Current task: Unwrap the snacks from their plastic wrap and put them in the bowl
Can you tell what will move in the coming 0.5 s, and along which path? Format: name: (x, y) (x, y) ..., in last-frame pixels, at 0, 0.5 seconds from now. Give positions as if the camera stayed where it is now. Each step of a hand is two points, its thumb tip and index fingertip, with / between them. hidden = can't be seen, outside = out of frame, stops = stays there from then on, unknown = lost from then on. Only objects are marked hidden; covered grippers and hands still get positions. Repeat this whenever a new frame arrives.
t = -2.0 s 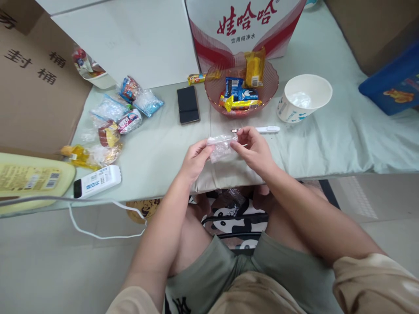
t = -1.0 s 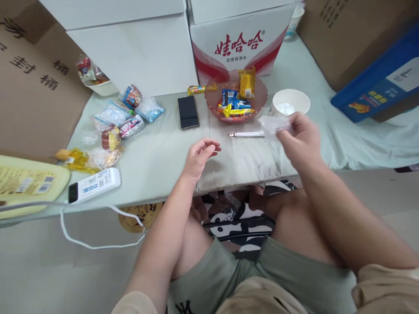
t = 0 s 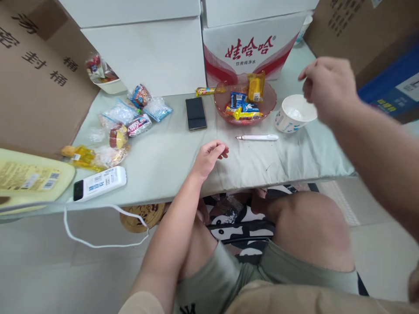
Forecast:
left hand: (225, 146)/(225, 152) (217, 143)/(213, 148)
right hand: (303, 82)/(292, 90) (237, 139)/(246, 152)

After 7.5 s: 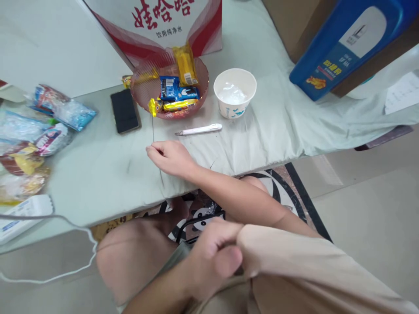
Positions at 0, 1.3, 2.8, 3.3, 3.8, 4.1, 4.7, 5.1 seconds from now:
white pen-shaped craft knife: (200, 130) (200, 130) (149, 150) (175, 138) (179, 138) stops
white snack packet: (52, 140) (47, 147) (120, 151) (96, 148) (145, 161) (152, 163) stops
clear plastic wrap: (52, 140) (47, 147) (112, 152) (87, 150) (133, 164) (140, 167) (151, 166) (138, 168)
right hand: (145, 149)/(158, 162) (143, 167)/(157, 174) (160, 157)/(164, 164) (181, 145)/(181, 139) (169, 160)/(154, 155) (173, 158)/(170, 161) (186, 159)/(170, 151) (179, 151)/(178, 151)

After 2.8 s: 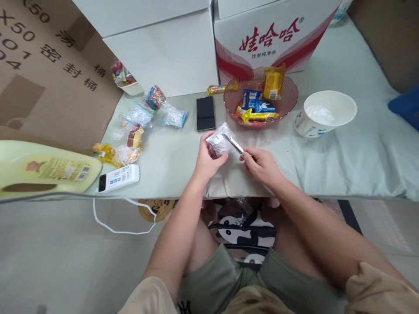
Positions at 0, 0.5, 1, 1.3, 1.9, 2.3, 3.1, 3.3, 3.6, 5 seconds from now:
white pen-shaped craft knife: (236, 146) (248, 141) (267, 143) stops
white snack packet: (220, 141) (201, 135) (231, 154) (237, 158) (237, 158) (235, 158) (230, 158) (229, 158) (225, 160) (242, 97)
clear plastic wrap: (220, 141) (200, 135) (230, 155) (237, 159) (246, 160) (235, 159) (226, 158) (223, 159) (222, 160) (224, 167)
left hand: (231, 155)/(214, 134) (208, 143)/(194, 134) (232, 156)/(228, 143) (232, 155)/(227, 153) (231, 161)/(228, 151) (216, 148)/(208, 150) (207, 142)/(203, 147) (200, 139)/(196, 145) (202, 134)/(198, 143) (204, 147)/(199, 140)
right hand: (243, 154)/(240, 161) (256, 147)/(253, 143) (245, 159)/(236, 151) (252, 158)/(250, 160) (265, 162)/(251, 151) (259, 153)/(255, 153) (248, 162)/(242, 151) (247, 166)/(242, 167) (243, 171)/(234, 162) (244, 170)/(234, 161)

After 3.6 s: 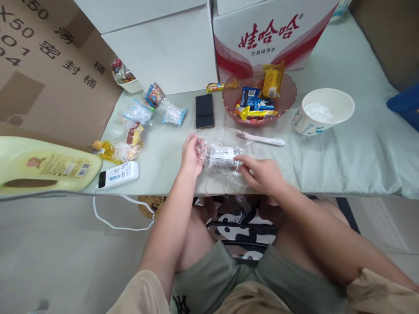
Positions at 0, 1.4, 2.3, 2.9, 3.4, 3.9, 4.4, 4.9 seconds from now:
white snack packet: (222, 157) (239, 95) stops
clear plastic wrap: (219, 157) (221, 164) (214, 178) (227, 161) (231, 153) (230, 159) (230, 154) (226, 191)
left hand: (200, 132)/(196, 141) (202, 145)/(197, 137) (188, 137)/(185, 164) (202, 146)/(196, 142) (189, 145)/(182, 147) (191, 139)/(191, 148) (197, 148)/(189, 135) (216, 151)/(214, 145)
right hand: (240, 168)/(231, 160) (242, 167)/(232, 158) (235, 158)/(239, 154) (248, 146)/(250, 144) (279, 144)/(268, 134) (267, 138)/(266, 147) (267, 156)/(265, 128) (240, 156)/(235, 155)

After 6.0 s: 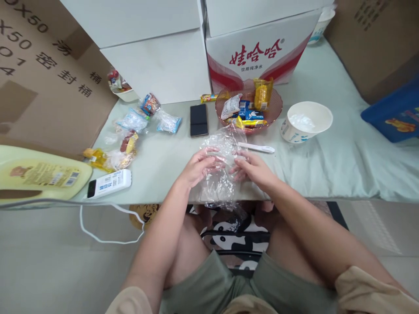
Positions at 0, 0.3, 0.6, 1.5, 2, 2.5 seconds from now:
clear plastic wrap: (223, 166) (224, 163) (223, 177) (224, 171) (225, 162) (224, 161)
left hand: (220, 158)/(218, 154) (217, 160)/(215, 152) (214, 161)/(212, 158) (216, 169)/(210, 151) (220, 161)/(216, 150) (209, 158)/(208, 152)
right hand: (231, 159)/(231, 155) (235, 161)/(230, 148) (240, 163)/(237, 164) (234, 162)/(235, 149) (233, 159)/(236, 152) (245, 155)/(241, 154)

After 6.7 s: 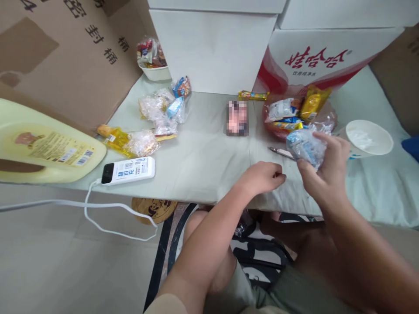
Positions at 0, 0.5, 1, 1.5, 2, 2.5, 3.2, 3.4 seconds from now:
white pen-shaped craft knife: (282, 152) (282, 152) (282, 155) (297, 149) (279, 159) (295, 155) (311, 157) (311, 157)
light blue snack packet in plastic wrap: (306, 147) (286, 152) (281, 152) (270, 163) (270, 157) (263, 143) (273, 165) (273, 163)
left hand: (284, 177)/(280, 183) (300, 162)/(278, 146) (291, 151)/(267, 145) (277, 175)/(262, 145) (275, 167)/(261, 145) (259, 151)/(251, 138) (268, 149)/(263, 152) (260, 148)/(255, 147)
right hand: (299, 162)/(309, 135) (288, 178)/(288, 160) (304, 160)/(299, 156) (318, 162)/(312, 166) (305, 168)/(294, 170) (309, 163)/(300, 161) (283, 177)/(277, 159) (286, 175)/(285, 175)

